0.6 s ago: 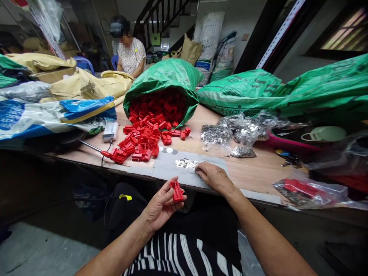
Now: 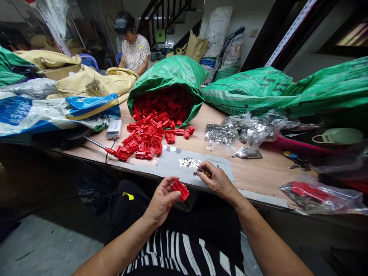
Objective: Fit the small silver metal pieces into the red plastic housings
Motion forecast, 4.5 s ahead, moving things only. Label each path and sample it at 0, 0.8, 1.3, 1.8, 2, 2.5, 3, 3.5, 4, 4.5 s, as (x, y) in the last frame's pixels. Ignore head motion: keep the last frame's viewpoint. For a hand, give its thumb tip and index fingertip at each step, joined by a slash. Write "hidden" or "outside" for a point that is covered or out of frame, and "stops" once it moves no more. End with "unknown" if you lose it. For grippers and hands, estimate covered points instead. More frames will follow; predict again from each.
red plastic housing: (180, 189) (177, 190) (177, 192) (177, 193) (178, 194) (178, 195) (181, 201) (179, 199) (170, 185) (169, 185)
small yellow-handled screwdriver: (201, 172) (194, 188) (190, 191) (199, 186) (195, 188) (194, 189) (192, 193) (191, 193) (192, 164) hidden
small silver metal piece: (195, 173) (186, 185) hidden hidden hidden hidden hidden hidden hidden hidden
left hand: (181, 192)/(177, 179) (181, 196)/(178, 182) (181, 198)/(180, 185) (182, 200)/(179, 187) (182, 200)/(179, 187) (182, 201)/(181, 188) (185, 207)/(185, 194) (185, 208)/(180, 193) (172, 188)/(168, 177) (171, 187)/(168, 176)
right hand: (198, 172)/(199, 172) (189, 188)/(188, 190) (186, 192)/(183, 194) (191, 187)/(189, 188) (187, 189)/(189, 191) (185, 192)/(189, 193) (185, 199)/(191, 196) (188, 201)/(189, 196) (192, 165)/(190, 165) (184, 162)/(183, 162)

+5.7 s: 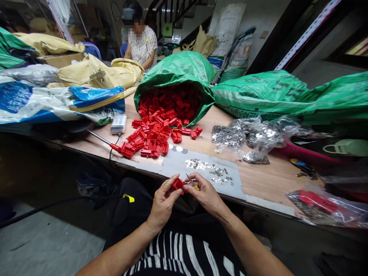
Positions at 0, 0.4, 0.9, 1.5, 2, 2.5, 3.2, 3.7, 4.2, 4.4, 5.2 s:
red plastic housing: (178, 185) (178, 185) (174, 173) (176, 173) (175, 174) (172, 176) (180, 186) (179, 189) hidden hidden hidden
red plastic housing: hidden hidden hidden hidden hidden (165, 149) (165, 149) (165, 149) (165, 149) (165, 149) (175, 178)
small yellow-handled screwdriver: (193, 183) (195, 184) (191, 177) (186, 179) (183, 179) (193, 181) hidden hidden hidden hidden (187, 178)
left hand: (181, 189)/(178, 175) (179, 186)/(176, 173) (179, 178)/(180, 166) (180, 179)/(181, 169) (179, 179)/(181, 170) (181, 177)/(177, 169) (176, 177)/(181, 180) (176, 181)/(179, 184) (176, 191)/(177, 191) (177, 192)/(176, 194) (179, 190)/(170, 177)
right hand: (184, 184)/(186, 182) (189, 184)/(187, 183) (188, 178)/(183, 175) (188, 179)/(183, 178) (185, 180)/(182, 180) (194, 183)/(190, 181) (189, 191)/(182, 181) (190, 185)/(181, 183) (188, 174)/(183, 170) (177, 167)/(173, 161) (180, 178)/(181, 182)

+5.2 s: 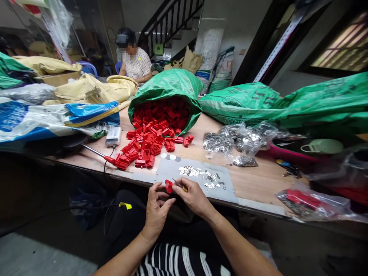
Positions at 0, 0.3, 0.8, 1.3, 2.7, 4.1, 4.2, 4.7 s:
red plastic housing: (168, 186) (175, 199) (179, 199) (180, 200) (182, 207) (183, 209) (183, 210) (178, 203)
small yellow-handled screwdriver: (181, 186) (193, 197) (215, 187) (201, 196) (198, 198) (201, 199) (199, 184) hidden
small silver metal piece: hidden hidden (207, 186) (190, 196) hidden hidden hidden hidden
left hand: (173, 198)/(164, 185) (178, 202)/(177, 192) (182, 203)/(178, 192) (183, 206)/(182, 193) (182, 209)/(186, 198) (185, 217)/(185, 204) (186, 216)/(185, 204) (179, 206)/(180, 194)
right hand: (174, 185)/(174, 189) (188, 195)/(186, 195) (211, 187)/(210, 187) (193, 197)/(192, 197) (188, 200)/(192, 202) (191, 202)/(190, 197) (193, 188)/(192, 186) (190, 175)/(187, 175)

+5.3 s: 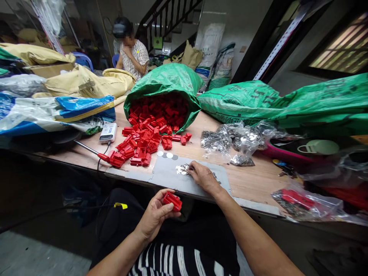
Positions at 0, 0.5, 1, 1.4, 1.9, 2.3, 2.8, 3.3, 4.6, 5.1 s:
red plastic housing: (172, 202) (173, 201) (173, 193) (174, 195) (172, 193) (174, 193) (172, 186) stops
small yellow-handled screwdriver: hidden hidden (195, 180) (190, 188) (189, 190) (191, 192) (187, 184) (182, 188) hidden (188, 184)
small silver metal piece: hidden hidden (187, 182) (180, 189) hidden hidden hidden hidden hidden hidden
left hand: (174, 203)/(174, 192) (175, 202)/(175, 191) (179, 198)/(175, 186) (178, 199)/(178, 188) (179, 198)/(176, 187) (179, 199)/(175, 184) (179, 192)/(175, 178) (178, 188)/(179, 177) (178, 189)/(178, 179) (179, 189)/(176, 180)
right hand: (189, 170)/(188, 169) (193, 171)/(191, 172) (186, 181)/(187, 183) (181, 188)/(184, 192) (180, 191)/(184, 194) (183, 191)/(186, 194) (186, 188)/(181, 184) (185, 189)/(181, 188) (183, 189)/(179, 189) (189, 186)/(184, 185)

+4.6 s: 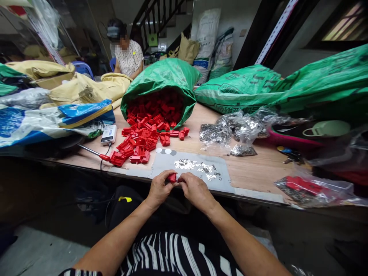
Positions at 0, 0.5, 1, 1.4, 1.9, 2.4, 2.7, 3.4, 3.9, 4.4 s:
red plastic housing: (172, 178) (171, 177) (173, 184) (173, 186) (171, 177) (173, 178) (173, 178) (173, 179) (172, 185) (175, 186)
left hand: (178, 182)/(177, 173) (178, 182)/(175, 174) (168, 175)/(171, 179) (170, 176)/(172, 180) (178, 183)/(175, 173) (178, 184)/(180, 171) (179, 184)/(180, 173) (179, 185)/(178, 175) (169, 176)/(172, 179) (173, 178)/(175, 181)
right hand: (182, 182)/(179, 182) (188, 179)/(183, 178) (182, 189)/(175, 177) (183, 190)/(176, 180) (187, 181)/(181, 179) (185, 183)/(180, 181) (185, 183)/(180, 182) (188, 182)/(182, 180) (183, 189)/(177, 177) (184, 187)/(177, 182)

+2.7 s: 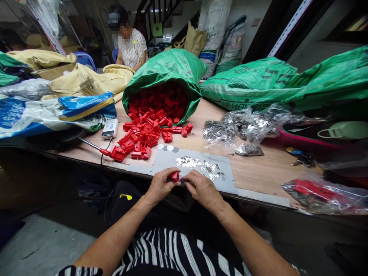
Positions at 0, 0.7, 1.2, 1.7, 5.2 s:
red plastic housing: (174, 176) (174, 177) (173, 184) (176, 185) hidden
left hand: (180, 183)/(181, 171) (180, 183)/(179, 173) (170, 174)/(173, 178) (174, 176)/(176, 180) unknown
right hand: (187, 182)/(181, 181) (189, 181)/(184, 179) (184, 189)/(178, 175) (185, 186)/(178, 181) unknown

